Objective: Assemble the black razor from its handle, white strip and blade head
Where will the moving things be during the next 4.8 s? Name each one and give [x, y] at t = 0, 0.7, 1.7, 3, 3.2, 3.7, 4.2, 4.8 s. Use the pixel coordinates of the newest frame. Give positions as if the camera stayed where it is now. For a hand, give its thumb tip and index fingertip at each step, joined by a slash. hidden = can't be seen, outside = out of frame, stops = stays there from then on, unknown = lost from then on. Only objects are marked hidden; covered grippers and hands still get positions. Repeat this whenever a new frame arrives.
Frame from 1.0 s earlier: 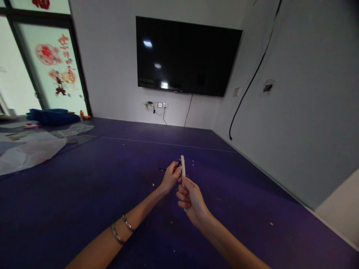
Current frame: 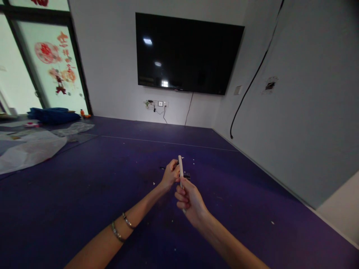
black and grey razor handle: [177, 165] [177, 165] [178, 165] [178, 166] [177, 167] [175, 168] [176, 173] [177, 178]
white strip: [182, 179] [182, 179] [186, 174] [186, 177] [186, 177] [192, 171] [194, 159] [190, 167]
left hand: [183, 165]/[181, 167] [183, 166]/[181, 167] [184, 165]/[182, 167] [185, 165]/[181, 167] [184, 165]/[181, 167] [181, 164]/[178, 168] [180, 166]/[180, 167] [180, 174]/[181, 175]
right hand: [181, 176]/[180, 180] [181, 177]/[180, 181] [183, 176]/[183, 179] [185, 177]/[184, 181] [185, 177]/[184, 181] [191, 168]/[189, 169] [194, 161]/[193, 163] [192, 167]/[192, 173]

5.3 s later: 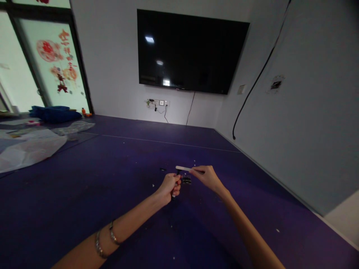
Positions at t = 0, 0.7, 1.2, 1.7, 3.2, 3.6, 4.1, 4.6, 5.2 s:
black and grey razor handle: [176, 182] [176, 182] [177, 183] [176, 183] [176, 171] [175, 171] [175, 172] stops
white strip: [189, 170] [190, 170] [193, 168] [193, 172] [181, 196] stops
left hand: [180, 176]/[181, 177] [179, 177]/[180, 178] [181, 178]/[182, 178] [180, 177]/[181, 178] [182, 167]/[182, 168] [181, 167]/[181, 168] [181, 168]/[181, 170] stops
right hand: [192, 170]/[189, 172] [193, 171]/[191, 174] [195, 170]/[193, 170] [194, 172]/[193, 176] [182, 187]/[184, 189] [182, 188]/[184, 190] [192, 180]/[192, 182] [188, 179]/[185, 179] [189, 175]/[186, 176]

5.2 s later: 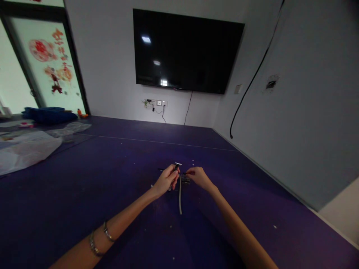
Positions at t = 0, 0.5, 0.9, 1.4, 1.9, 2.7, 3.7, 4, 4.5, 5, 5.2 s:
black and grey razor handle: [174, 174] [174, 174] [175, 176] [174, 175] [179, 178] [178, 180] [179, 180] [179, 180] [179, 180] [179, 177] [177, 173]
razor blade head with green stripe: [186, 173] [186, 173] [186, 167] [184, 164] [180, 166] [180, 167] [180, 169] [180, 168] [180, 168] [180, 165] [180, 162]
left hand: [179, 171]/[179, 173] [179, 171]/[179, 172] [180, 172]/[178, 172] [181, 174]/[177, 174] [186, 181]/[180, 179] [185, 180]/[180, 176] [187, 180]/[184, 178] [188, 180]/[184, 177] [188, 179]/[185, 178] [188, 178]/[178, 179] [184, 175]/[176, 175]
right hand: [188, 175]/[185, 176] [190, 175]/[185, 174] [189, 171]/[187, 169] [188, 167]/[185, 163] [186, 169]/[181, 166] [185, 171]/[180, 168] [185, 172]/[181, 170] [186, 172]/[181, 170] [187, 171]/[181, 170] [187, 169]/[182, 167] [186, 168]/[182, 162]

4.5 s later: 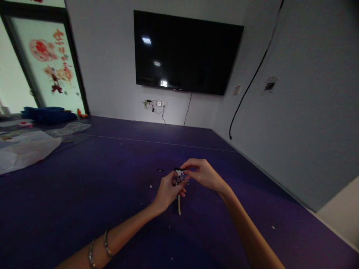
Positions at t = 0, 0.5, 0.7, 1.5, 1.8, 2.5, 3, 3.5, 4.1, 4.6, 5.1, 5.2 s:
black and grey razor handle: [178, 180] [179, 178] [176, 174] [171, 171] [170, 169] [173, 189] stops
razor blade head with green stripe: [179, 169] [179, 166] [179, 162] [172, 154] [174, 150] [175, 177] [174, 177] [174, 176] [174, 176] [174, 176] hidden hidden
black razor blade head: [160, 170] [160, 170] [160, 170] [160, 170] [160, 170] [160, 170] [160, 170] [160, 170] [161, 170] [165, 165] [186, 168] [186, 168]
left hand: [187, 180]/[184, 178] [187, 179]/[177, 179] [183, 175]/[175, 175] [174, 161]/[178, 161] [176, 162]/[177, 161] [152, 149]/[154, 152] [153, 150]/[155, 153] [156, 170]/[157, 165] [159, 170]/[160, 170] [164, 166]/[165, 166] [184, 170]/[185, 169] [184, 170]/[185, 170]
right hand: [186, 171]/[180, 170] [186, 170]/[181, 168] [185, 168]/[181, 163] [171, 175]/[173, 180] [170, 172]/[174, 180] [173, 188]/[176, 191] [171, 189]/[175, 190] [191, 178]/[194, 185] [195, 177]/[198, 185] [194, 171]/[191, 172] [191, 168]/[188, 169] [190, 168]/[188, 169]

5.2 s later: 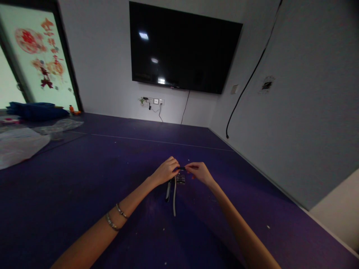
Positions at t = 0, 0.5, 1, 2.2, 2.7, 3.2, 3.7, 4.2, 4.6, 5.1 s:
black and grey razor handle: [168, 190] [168, 190] [168, 190] [168, 190] [168, 190] [168, 190] [168, 190] [168, 182] [169, 185] [170, 181]
razor blade head with green stripe: hidden hidden hidden hidden hidden hidden hidden [170, 176] [170, 175] [172, 168]
black razor blade head: [182, 168] [182, 172] [181, 177] [181, 177] [181, 177] [182, 176] hidden hidden hidden hidden
left hand: [180, 170]/[181, 169] [180, 176]/[181, 164] [180, 184]/[182, 171] [180, 185]/[182, 172] [180, 184]/[182, 172] [180, 185]/[183, 170] [173, 167]/[170, 166] [172, 188]/[168, 189] [173, 190]/[169, 191] [172, 183]/[168, 186]
right hand: [187, 168]/[184, 168] [188, 172]/[186, 172] [186, 177]/[182, 178] [185, 178]/[182, 179] [185, 179]/[181, 180] [184, 177]/[183, 175] [188, 174]/[185, 173] [190, 173]/[187, 173] [193, 178]/[189, 179] [183, 181]/[182, 177]

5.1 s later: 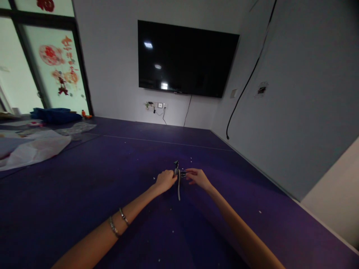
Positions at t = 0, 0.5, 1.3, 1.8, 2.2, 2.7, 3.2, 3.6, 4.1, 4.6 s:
black and grey razor handle: [176, 170] [183, 170] [229, 182] stops
white strip: [179, 185] [179, 185] [179, 183] [179, 184] [180, 175] [192, 170] [210, 174] [240, 181] [241, 187] [240, 188]
razor blade head with green stripe: [176, 163] [183, 161] [224, 173] stops
left hand: [177, 176]/[173, 179] [182, 176]/[179, 176] [183, 183]/[178, 186] [180, 183]/[177, 186] [180, 175]/[177, 179] [190, 175]/[187, 175] [193, 172]/[187, 173] [181, 177]/[178, 169] [183, 177]/[183, 168] [181, 176]/[183, 168]
right hand: [186, 174]/[185, 171] [181, 169]/[182, 169] [229, 181]/[228, 184] [229, 180]/[227, 179] [208, 168]/[207, 166] [189, 166]/[190, 167] [207, 167]/[206, 169] [235, 175]/[234, 177] [237, 183]/[238, 187] [235, 178]/[237, 183]

